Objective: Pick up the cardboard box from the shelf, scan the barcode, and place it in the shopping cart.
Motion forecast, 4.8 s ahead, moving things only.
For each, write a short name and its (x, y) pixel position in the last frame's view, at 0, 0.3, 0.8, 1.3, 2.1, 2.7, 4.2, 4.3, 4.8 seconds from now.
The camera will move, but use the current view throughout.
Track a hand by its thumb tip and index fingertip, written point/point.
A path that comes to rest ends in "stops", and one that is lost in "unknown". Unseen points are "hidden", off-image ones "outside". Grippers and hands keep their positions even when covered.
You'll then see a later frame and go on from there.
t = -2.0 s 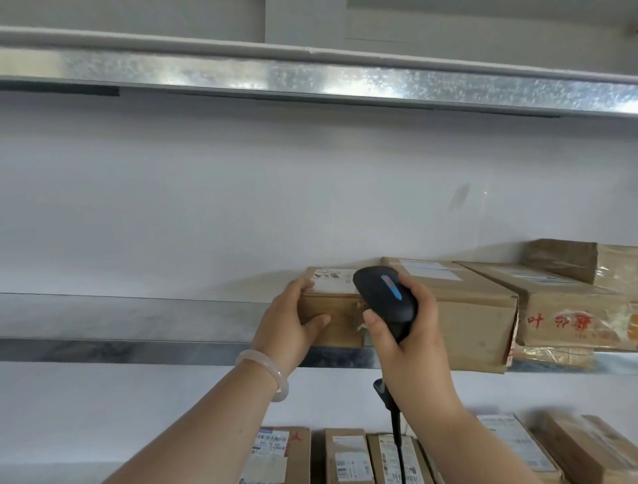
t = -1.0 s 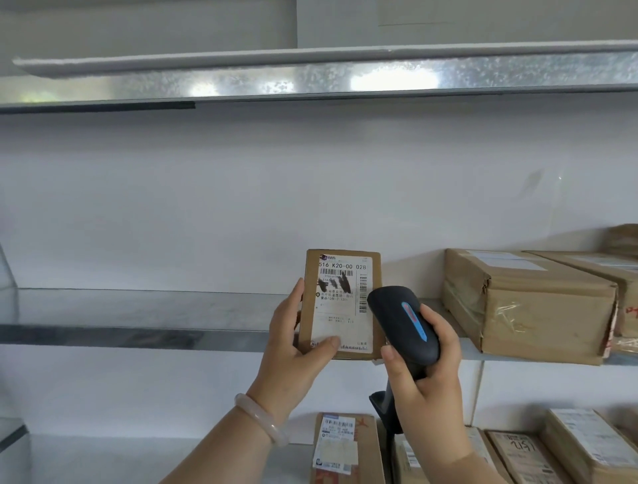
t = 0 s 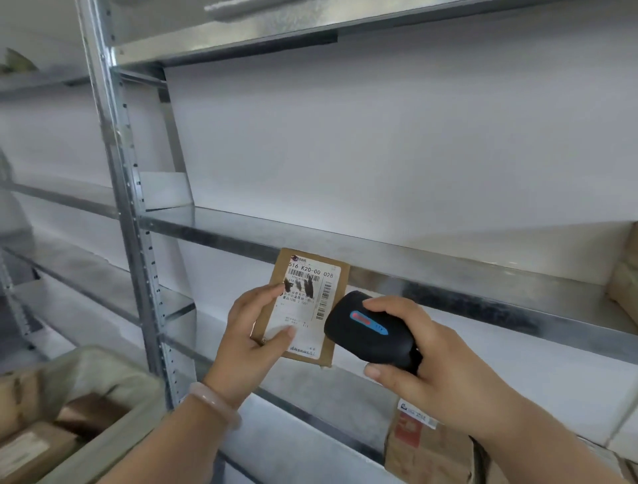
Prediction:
black barcode scanner: (371, 330) (339, 352) (280, 367) (148, 359) outside outside (501, 458) (496, 453) (474, 419)
small box with blacked-out label: (302, 306) (266, 335) (222, 364) (120, 382) outside outside stops
box with red tape and red markings: (431, 446) (431, 446) (431, 446) (431, 446) (431, 446) (431, 446) (431, 446) (431, 446) (429, 416)
left hand: (291, 330)/(286, 289) (253, 363)/(250, 323) (211, 391)/(197, 352) (93, 388)/(84, 366) outside outside (435, 427)/(421, 377) (430, 422)/(419, 379) (416, 412)/(411, 381)
right hand: (364, 370)/(367, 305) (334, 397)/(324, 329) (280, 411)/(267, 347) (143, 386)/(144, 344) outside outside (480, 473)/(509, 434) (477, 469)/(505, 431) (460, 430)/(485, 405)

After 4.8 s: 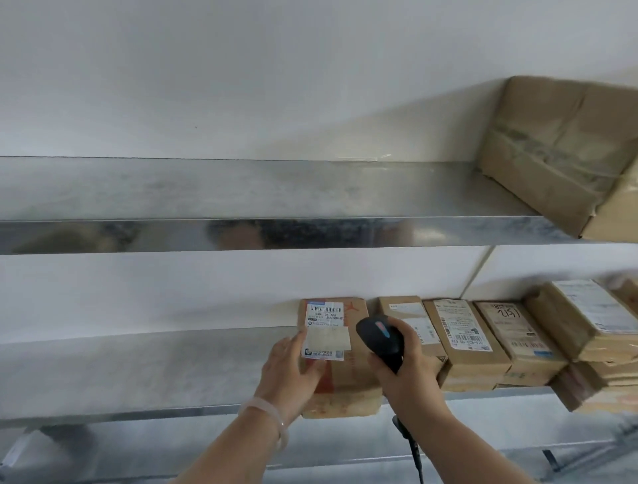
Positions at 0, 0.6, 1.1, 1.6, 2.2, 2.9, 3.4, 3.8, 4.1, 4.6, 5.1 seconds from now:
black barcode scanner: (381, 339) (383, 343) (391, 352) (369, 373) outside hidden hidden hidden outside (191, 401) outside
box with red tape and red markings: (337, 354) (340, 356) (329, 342) (264, 350) (79, 409) outside outside outside outside stops
left hand: (323, 355)/(309, 322) (334, 361)/(317, 326) (333, 380)/(310, 330) (285, 422)/(230, 376) outside outside unknown
right hand: (371, 357)/(387, 321) (371, 357)/(387, 325) (381, 373)/(397, 331) (354, 402)/(375, 339) outside unknown

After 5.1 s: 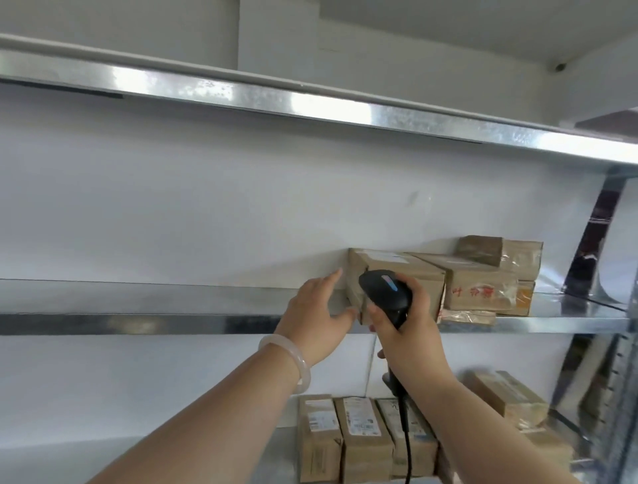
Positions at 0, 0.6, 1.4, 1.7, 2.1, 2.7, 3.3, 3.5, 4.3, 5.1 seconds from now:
black barcode scanner: (386, 293) (462, 265) (452, 271) (443, 288) (389, 295) (155, 342) outside outside outside outside
large box with handwritten blue note: (384, 274) (403, 285) (391, 265) (379, 262) (326, 266) (50, 335) outside outside hidden hidden
left hand: (353, 304)/(340, 262) (388, 283)/(385, 256) (375, 273)/(346, 248) (375, 285)/(345, 257) (319, 297)/(283, 247) (51, 384)/outside outside outside unknown
right hand: (370, 305)/(392, 275) (450, 270)/(472, 249) (432, 284)/(460, 256) (419, 307)/(460, 275) (367, 320)/(405, 284) (135, 374)/(162, 320) outside outside unknown

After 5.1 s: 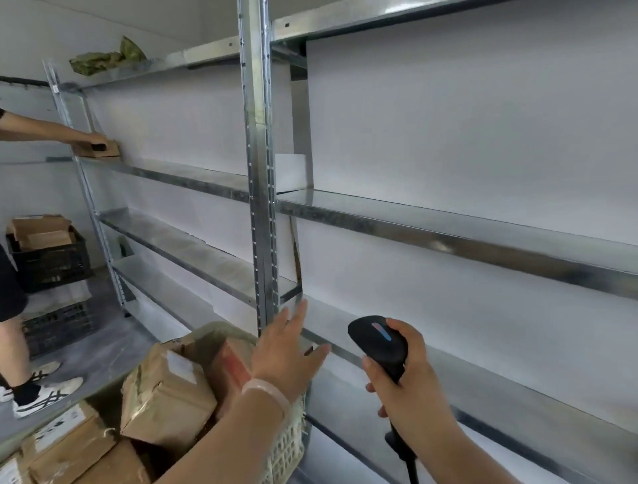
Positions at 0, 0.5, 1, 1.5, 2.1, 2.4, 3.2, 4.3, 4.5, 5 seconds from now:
black barcode scanner: (379, 343) outside hidden hidden hidden hidden hidden outside outside outside
box with red characters and small sticker: outside outside outside outside outside outside outside (633, 409) (550, 413) (281, 473)
left hand: (330, 338)/(304, 293) outside/(622, 303) outside unknown
right hand: (365, 361)/(384, 327) outside unknown

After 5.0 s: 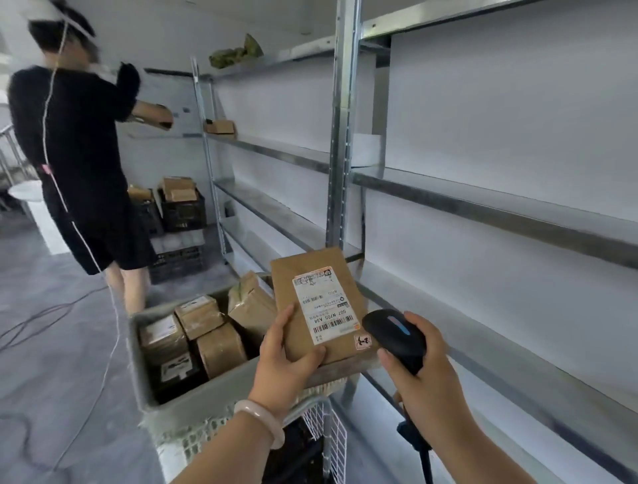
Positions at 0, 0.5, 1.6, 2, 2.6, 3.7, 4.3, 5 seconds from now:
black barcode scanner: (396, 337) (294, 309) (227, 323) (351, 318) outside outside outside outside
box with red characters and small sticker: (322, 314) (245, 308) (172, 355) stops
left hand: (326, 354)/(299, 308) (252, 330)/(225, 304) (191, 350)/(172, 314) (325, 327)/(319, 287) outside outside outside outside
right hand: (379, 354)/(402, 318) (285, 323)/(296, 291) (218, 337)/(230, 309) (340, 335)/(355, 305) outside outside outside outside

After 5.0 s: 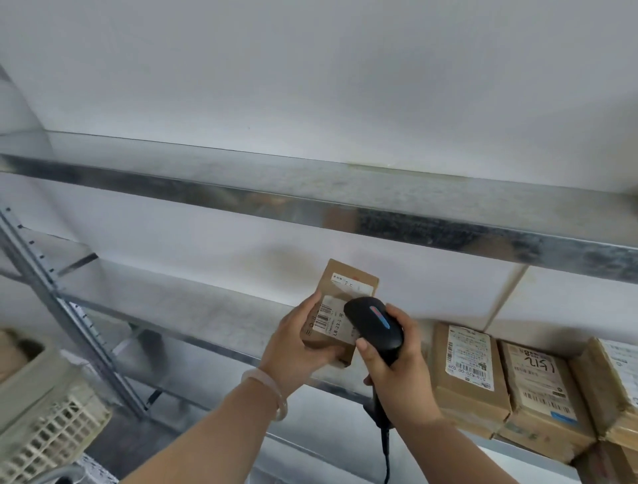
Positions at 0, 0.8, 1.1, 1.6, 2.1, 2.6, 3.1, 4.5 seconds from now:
black barcode scanner: (375, 326) (304, 349) (270, 363) (12, 389) outside outside outside outside
small narrow box with two white labels: (339, 307) (279, 327) (248, 340) outside outside outside outside outside
left hand: (346, 350)/(326, 294) (287, 363)/(267, 315) (260, 377)/(235, 326) outside outside outside outside outside
right hand: (359, 341)/(382, 310) (301, 385)/(293, 325) (267, 404)/(257, 339) (3, 426)/(5, 363) outside outside outside outside

